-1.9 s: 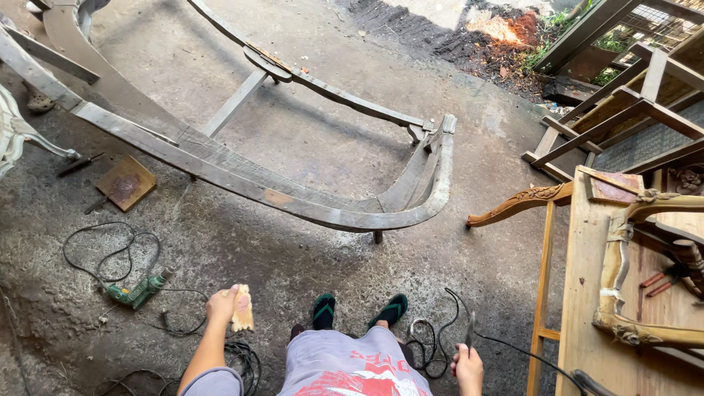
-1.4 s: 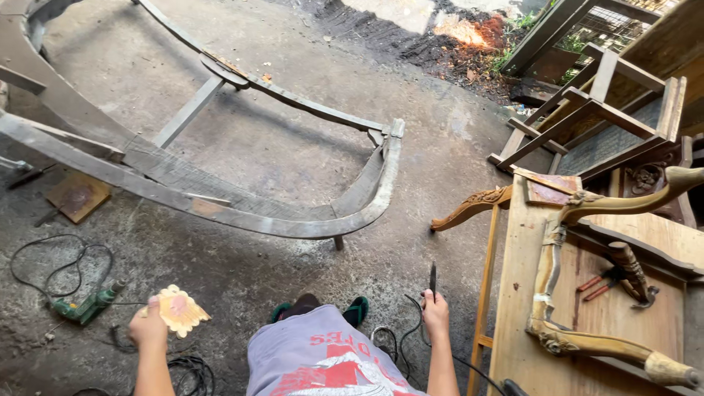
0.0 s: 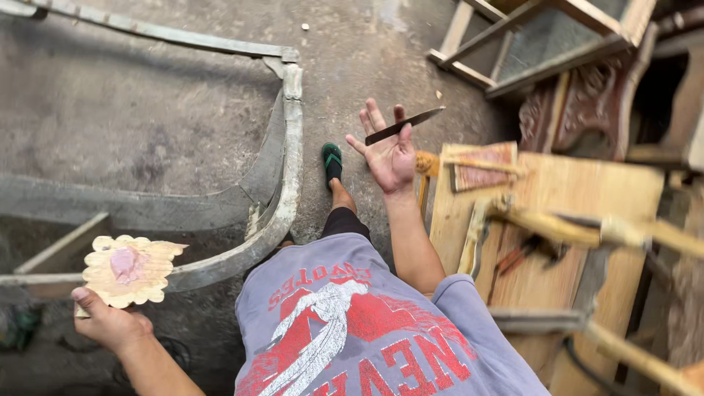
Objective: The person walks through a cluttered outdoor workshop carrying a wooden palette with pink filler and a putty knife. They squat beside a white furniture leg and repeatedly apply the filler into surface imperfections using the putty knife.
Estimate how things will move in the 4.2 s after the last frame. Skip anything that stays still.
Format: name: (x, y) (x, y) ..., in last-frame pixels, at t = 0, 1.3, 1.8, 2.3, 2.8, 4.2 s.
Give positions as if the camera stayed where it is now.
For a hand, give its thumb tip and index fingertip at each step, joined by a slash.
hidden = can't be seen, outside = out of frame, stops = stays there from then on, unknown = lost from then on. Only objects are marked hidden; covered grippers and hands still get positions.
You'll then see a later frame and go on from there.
scalloped wooden palette with pink filler: (130, 271) (228, 194) (245, 129) (245, 95) outside outside
metal putty knife: (403, 124) (427, 50) outside outside outside outside
left hand: (75, 292)/(97, 277) (198, 215)/(198, 211) (219, 139)/(224, 148) (221, 104)/(235, 119) outside outside
right hand: (409, 127)/(397, 111) (418, 56)/(419, 60) outside outside outside outside

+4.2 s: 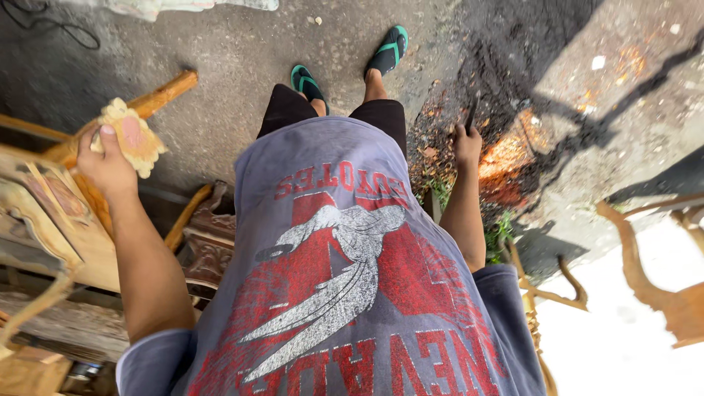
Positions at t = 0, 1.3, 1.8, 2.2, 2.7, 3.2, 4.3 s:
scalloped wooden palette with pink filler: (131, 137) (178, 205) (197, 209) (206, 215) (197, 212) (169, 206) (165, 79)
metal putty knife: (471, 118) (353, 116) (323, 124) (306, 117) (311, 135) (330, 152) (483, 118)
left hand: (107, 126)/(100, 123) (155, 210)/(166, 207) (176, 210)/(185, 210) (187, 217)/(197, 216) (175, 213)/(184, 214) (141, 202)/(150, 201) (131, 71)/(134, 69)
right hand: (459, 119)/(456, 127) (344, 124)/(350, 129) (319, 134)/(326, 140) (306, 129)/(311, 135) (305, 141)/(316, 152) (316, 155)/(326, 161) (464, 108)/(459, 120)

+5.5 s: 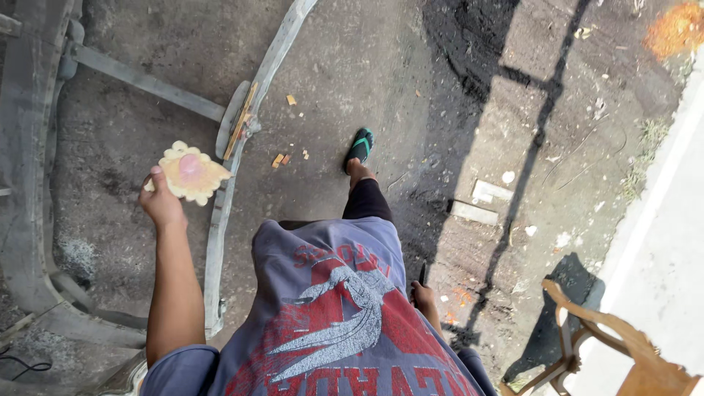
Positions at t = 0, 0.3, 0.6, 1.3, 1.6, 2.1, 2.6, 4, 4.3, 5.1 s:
scalloped wooden palette with pink filler: (191, 174) (210, 153) (250, 106) outside outside outside outside outside outside outside
metal putty knife: (422, 277) (524, 130) (576, 16) outside outside outside outside outside outside outside
left hand: (153, 169)/(165, 166) (176, 142)/(187, 147) (214, 87)/(224, 102) outside outside outside outside outside outside outside
right hand: (409, 268)/(407, 276) (509, 134)/(506, 147) (561, 24)/(559, 37) outside outside outside outside outside outside outside

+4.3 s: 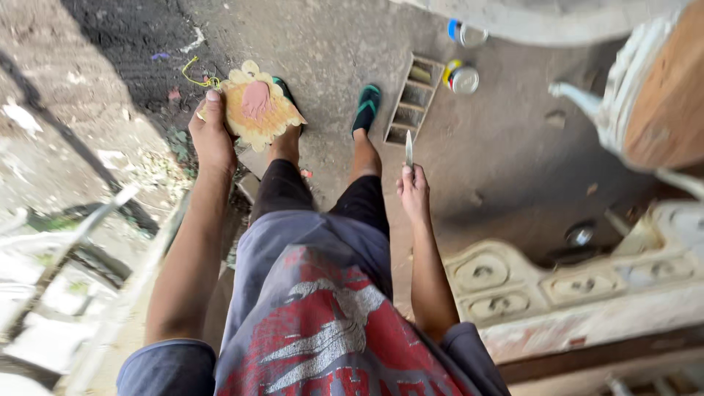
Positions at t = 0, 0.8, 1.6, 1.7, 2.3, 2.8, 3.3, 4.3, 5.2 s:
scalloped wooden palette with pink filler: (257, 107) (289, 69) (277, 61) (275, 64) (245, 66) (232, 56) (200, 18) (218, 30) (228, 38)
metal putty knife: (409, 154) (343, 33) (309, 62) (303, 73) (331, 46) (308, 4) outside (365, 8) outside
left hand: (211, 94)/(232, 99) (262, 69)/(273, 68) (248, 52)/(261, 53) (247, 57)/(261, 60) (217, 74)/(229, 66) (205, 55)/(214, 52) (188, 35)/(199, 34) (189, 30)/(200, 32) (200, 35)/(210, 33)
right hand: (406, 168)/(401, 167) (348, 39)/(347, 31) (322, 67)/(313, 62) (316, 78)/(306, 73) (337, 57)/(333, 51) (307, 19)/(307, 4) (290, 8)/outside (358, 19)/(361, 7) outside

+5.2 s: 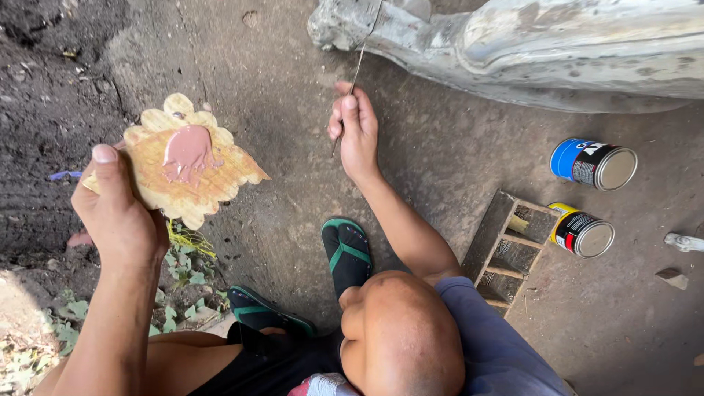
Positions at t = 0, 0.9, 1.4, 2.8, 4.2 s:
scalloped wooden palette with pink filler: (187, 162) (195, 155) (198, 161) (200, 153) (203, 166)
metal putty knife: (353, 88) (351, 82) (355, 85) (366, 79) (375, 78)
left hand: (98, 154)/(142, 148) (108, 149)/(145, 135) (105, 157)/(146, 145) (118, 148)/(154, 137) (122, 166)/(157, 161)
right hand: (350, 98)/(337, 87) (349, 96)/(334, 88) (353, 98)/(340, 83) (367, 95)/(353, 74) (375, 91)/(367, 65)

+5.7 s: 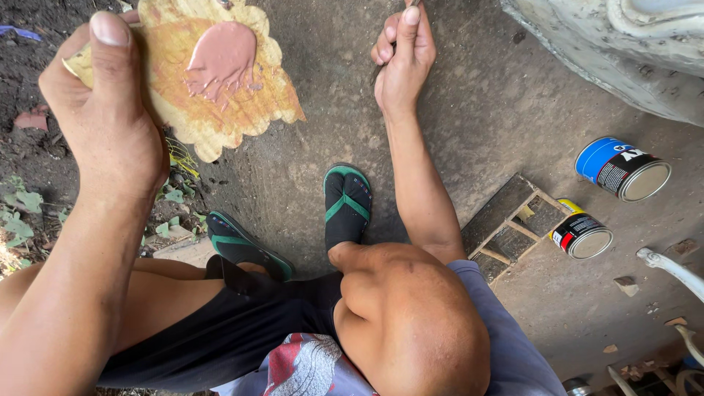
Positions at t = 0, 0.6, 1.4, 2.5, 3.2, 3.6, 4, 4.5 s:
scalloped wooden palette with pink filler: (218, 73) (222, 79) (220, 77) (234, 131) (236, 112) (237, 124) (254, 75) (285, 59)
metal putty knife: (407, 9) (417, 10) (370, 56) hidden hidden hidden (431, 43) (362, 85)
left hand: (108, 47)/(157, 49) (115, 55)/(164, 82) (120, 53)/(161, 74) (158, 104)/(181, 109) (147, 85)/(170, 96) (157, 94)/(178, 98) (188, 40)/(195, 53) (242, 26)/(259, 34)
right hand: (414, 14)/outside (426, 22)/outside outside/(399, 13) (384, 73)/(380, 49) (414, 10)/(406, 24) (405, 23)/(399, 40) (422, 54)/(433, 31) (373, 99)/(373, 84)

